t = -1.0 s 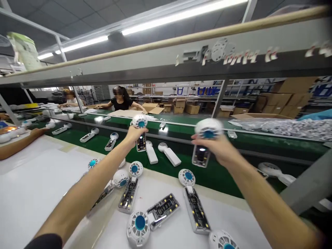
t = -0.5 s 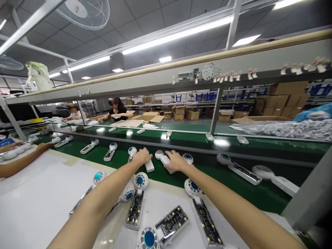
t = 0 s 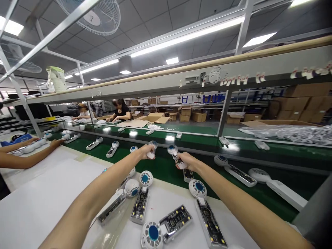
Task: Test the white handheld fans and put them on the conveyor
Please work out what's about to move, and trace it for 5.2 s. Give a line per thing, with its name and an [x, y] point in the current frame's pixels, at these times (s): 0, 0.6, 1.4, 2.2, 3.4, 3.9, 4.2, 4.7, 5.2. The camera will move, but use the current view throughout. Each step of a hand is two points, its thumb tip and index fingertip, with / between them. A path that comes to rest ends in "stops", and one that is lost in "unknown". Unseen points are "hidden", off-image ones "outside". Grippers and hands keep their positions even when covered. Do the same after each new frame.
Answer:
white handheld fan: [151, 149] [187, 141] [188, 140] [183, 140] [157, 141] [159, 160] [127, 152] stops
white handheld fan: [176, 156] [214, 140] [206, 141] [205, 141] hidden [202, 168] [195, 165] stops
white handheld fan: [278, 187] [278, 187] [278, 187] [278, 187] [278, 187] [278, 187] [181, 160] [189, 143] [203, 138]
white handheld fan: [234, 171] [234, 171] [234, 171] [234, 171] [234, 171] [234, 171] [165, 151] [174, 135] [177, 134]
left hand: [159, 141]/[158, 143] [191, 152]/[177, 134] [188, 151]/[177, 134] [186, 152]/[175, 133] [167, 139]/[163, 142] [163, 150]/[159, 149] [172, 150]/[170, 151] [169, 138]/[170, 138] [178, 148]/[167, 130]
right hand: [172, 153]/[172, 155] [206, 152]/[210, 127] [206, 151]/[209, 128] [207, 154]/[207, 130] unknown

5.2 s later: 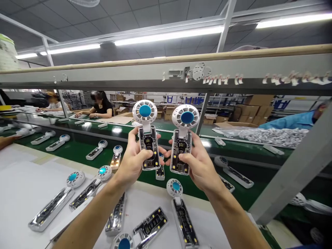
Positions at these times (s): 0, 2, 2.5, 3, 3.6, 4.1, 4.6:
white handheld fan: [183, 138] hidden hidden [234, 195] [275, 202] [292, 202] [249, 194]
white handheld fan: [148, 135] [117, 151] [128, 145] [152, 167] [139, 170] stops
white handheld fan: [225, 182] [225, 182] [225, 182] [225, 182] [161, 165] hidden [115, 136]
left hand: [156, 149]/[146, 128] [129, 148]/[127, 148] [147, 138]/[142, 137] [151, 149]/[148, 148] [159, 151]/[157, 152] [142, 133]/[146, 128] [128, 139]/[126, 123]

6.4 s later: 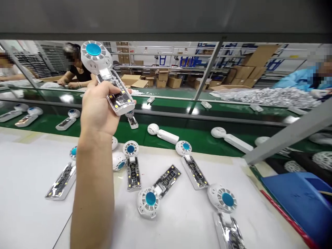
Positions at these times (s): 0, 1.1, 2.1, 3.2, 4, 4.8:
white handheld fan: [107, 77] hidden [187, 73] [179, 78] hidden hidden
white handheld fan: [132, 120] hidden [220, 85] [207, 89] hidden [158, 128]
left hand: [122, 92]/[109, 74] [120, 83]/[100, 63] [192, 103]/[175, 81] [184, 101]/[173, 87] unknown

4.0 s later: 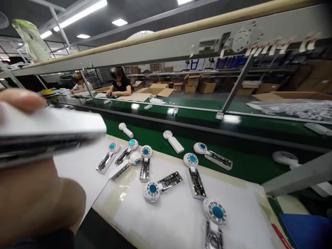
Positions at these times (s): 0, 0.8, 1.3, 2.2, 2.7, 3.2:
white handheld fan: hidden [173, 137] [164, 134] stops
white handheld fan: [126, 130] [126, 130] [135, 125] [172, 105] [174, 114] [173, 116]
white handheld fan: [173, 142] [173, 142] [154, 126] [203, 116] stops

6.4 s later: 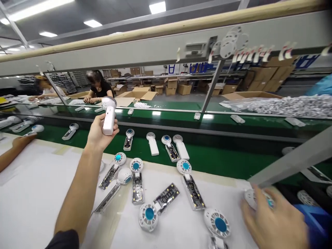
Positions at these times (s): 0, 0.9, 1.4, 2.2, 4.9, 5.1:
white handheld fan: [109, 116] [134, 120] [158, 126] [162, 128] [140, 138] [140, 138]
white handheld fan: [153, 143] [170, 127] [197, 128] [195, 130] [161, 142] [161, 142]
white handheld fan: [170, 147] [170, 147] [170, 147] [170, 147] [103, 131] [101, 121]
white handheld fan: [181, 146] [181, 146] hidden hidden [122, 134] [128, 132]
left hand: [107, 114]/[115, 114] [141, 129]/[130, 114] [167, 139]/[157, 120] [172, 141]/[162, 123] [108, 129]/[108, 131] [104, 122]/[105, 121]

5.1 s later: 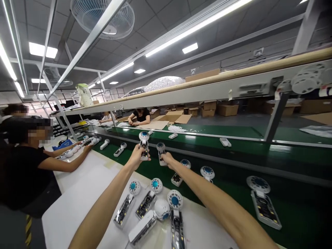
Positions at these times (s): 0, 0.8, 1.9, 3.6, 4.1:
white handheld fan: [144, 145] [199, 157] [217, 162] [187, 154] [205, 177]
white handheld fan: [166, 159] [260, 160] [271, 173] hidden [274, 210]
left hand: [147, 146]/[147, 145] [217, 174]/[196, 146] [240, 186]/[211, 152] [215, 168]/[209, 169] [204, 167]/[197, 163]

